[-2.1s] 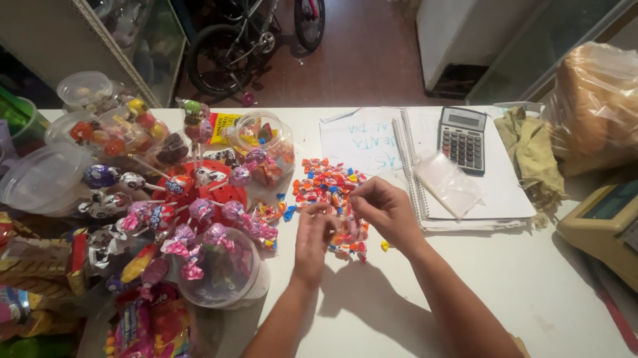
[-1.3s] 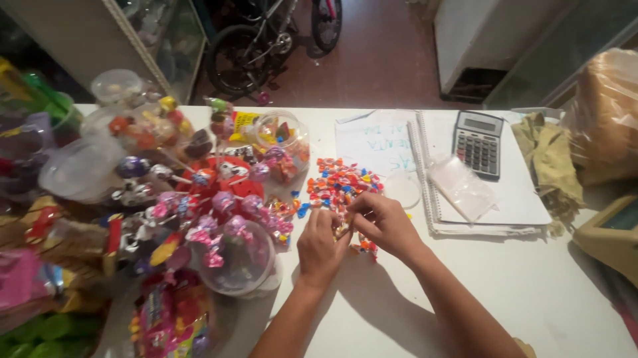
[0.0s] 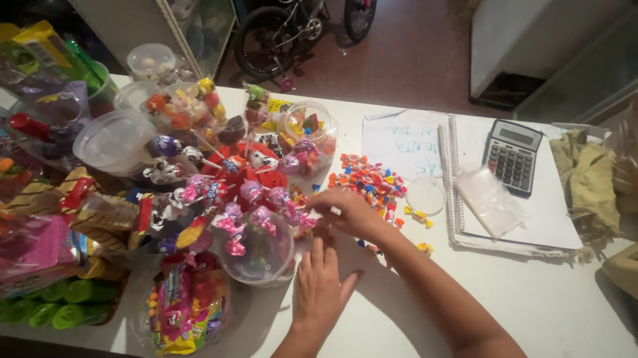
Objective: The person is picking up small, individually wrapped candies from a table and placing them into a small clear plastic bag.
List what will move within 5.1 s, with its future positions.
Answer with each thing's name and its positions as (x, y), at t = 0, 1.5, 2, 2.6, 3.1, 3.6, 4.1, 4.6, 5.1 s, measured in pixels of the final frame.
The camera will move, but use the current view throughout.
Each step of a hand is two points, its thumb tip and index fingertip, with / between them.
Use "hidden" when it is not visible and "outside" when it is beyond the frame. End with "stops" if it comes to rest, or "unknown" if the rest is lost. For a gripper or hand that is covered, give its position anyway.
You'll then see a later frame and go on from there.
round clear plastic lid: (426, 196) (426, 196) (428, 192) (404, 154) (299, 118) (307, 117) stops
pile of colorful wrapped candies: (367, 186) (390, 212) (385, 220) (385, 220) (385, 220) (385, 220) (385, 220) (385, 222) (383, 192)
left hand: (358, 271)/(329, 234) (368, 279)/(359, 253) (404, 309)/(406, 264) (411, 301)/(400, 254) (404, 298)/(396, 254) (403, 292)/(392, 250) (404, 294)/(395, 248) (405, 290)/(395, 240) (397, 238)/(384, 199)
right hand: (319, 214)/(306, 210) (338, 194)/(345, 171) (417, 188)/(423, 165) (391, 173)/(403, 132) (298, 134)/(286, 100) (322, 144)/(313, 105) (310, 142)/(295, 116) (376, 208)/(382, 174) (383, 214)/(386, 187)

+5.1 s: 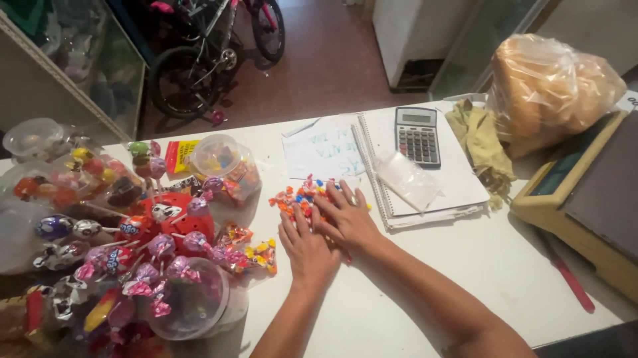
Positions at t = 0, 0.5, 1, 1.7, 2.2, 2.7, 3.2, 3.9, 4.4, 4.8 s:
stack of clear plastic bags: (408, 180) (408, 180) (394, 172) (397, 191) (416, 185) (439, 185) (437, 184) stops
small clear plastic bag: hidden hidden hidden hidden hidden hidden (399, 166) (317, 213) stops
pile of colorful wrapped candies: (314, 202) (306, 178) (319, 183) (310, 184) stops
left hand: (337, 241)/(315, 209) (331, 209)/(309, 180) (344, 213)/(317, 183) (366, 192)/(371, 181) (401, 170)/(394, 160) (428, 166)/(420, 162) (394, 158)/(393, 158) (300, 208)/(296, 212) (311, 209)/(298, 198) (306, 206)/(305, 209)
right hand: (315, 223)/(314, 197) (309, 190)/(303, 169) (390, 180)/(406, 160) (399, 182)/(400, 172) (403, 170)/(405, 165) (428, 173)/(431, 160) (428, 177)/(430, 160) (340, 201)/(329, 206) (339, 206)/(331, 187) (334, 202)/(329, 188)

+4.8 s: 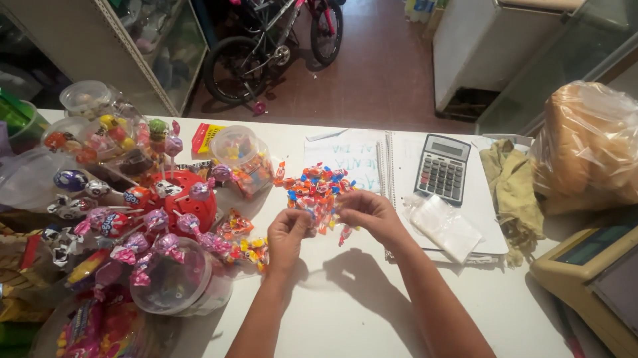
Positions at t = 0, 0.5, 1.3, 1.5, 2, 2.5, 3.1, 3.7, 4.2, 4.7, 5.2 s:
left hand: (308, 213)/(307, 216) (349, 240)/(330, 219) (327, 224)/(322, 225) (340, 232)/(327, 228) (328, 220)/(320, 219) (326, 224)/(317, 228) (329, 233)/(315, 205) (331, 226)/(325, 231) (319, 229)/(314, 234) stops
right hand: (336, 215)/(334, 200) (332, 219)/(333, 201) (338, 217)/(340, 187) (340, 214)/(343, 188) (329, 225)/(328, 196) (336, 218)/(333, 214) (327, 225)/(331, 218) (324, 226)/(331, 216) (332, 226)/(333, 219) (353, 222)/(350, 213) (353, 224)/(352, 215)

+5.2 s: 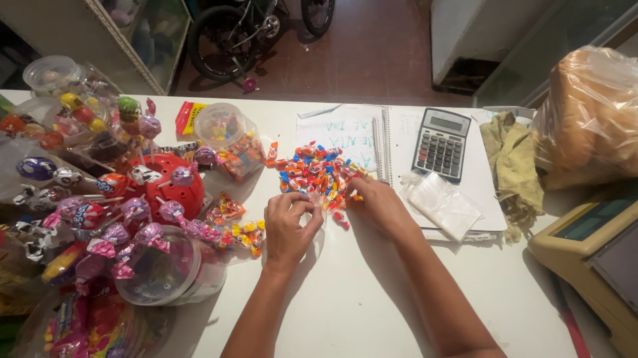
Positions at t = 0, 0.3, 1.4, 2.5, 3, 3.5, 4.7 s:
left hand: (319, 209)/(315, 214) (319, 209)/(315, 214) (322, 209)/(319, 212) (314, 209)/(308, 205) (316, 208)/(321, 202) (316, 211)/(321, 193) (317, 213)/(316, 188)
right hand: (351, 203)/(349, 194) (359, 211)/(354, 196) (341, 210)/(337, 203) (342, 223)/(314, 209) (341, 221)/(326, 209) (337, 221)/(323, 206) (333, 200)/(326, 197)

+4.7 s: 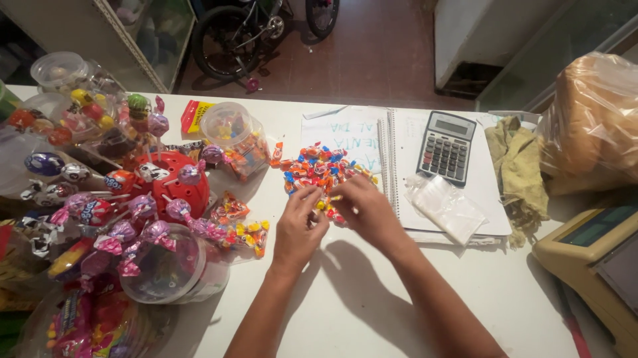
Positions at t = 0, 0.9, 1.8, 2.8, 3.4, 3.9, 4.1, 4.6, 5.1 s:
right hand: (337, 201)/(331, 198) (358, 195)/(363, 190) (331, 208)/(324, 187) (356, 204)/(350, 200) (358, 203)/(350, 195) (338, 222)/(339, 216) (334, 220)/(322, 192) (355, 196)/(358, 189) (362, 186)/(363, 185)

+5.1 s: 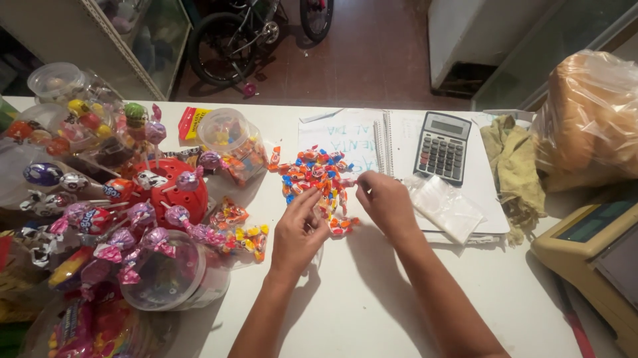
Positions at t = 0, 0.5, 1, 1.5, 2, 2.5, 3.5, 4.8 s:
right hand: (359, 188)/(360, 187) (342, 218)/(350, 219) (348, 201)/(346, 198) (357, 224)/(355, 220) (346, 214)/(344, 211) (335, 220)/(343, 219) (337, 209)/(335, 205) (331, 223)/(332, 216)

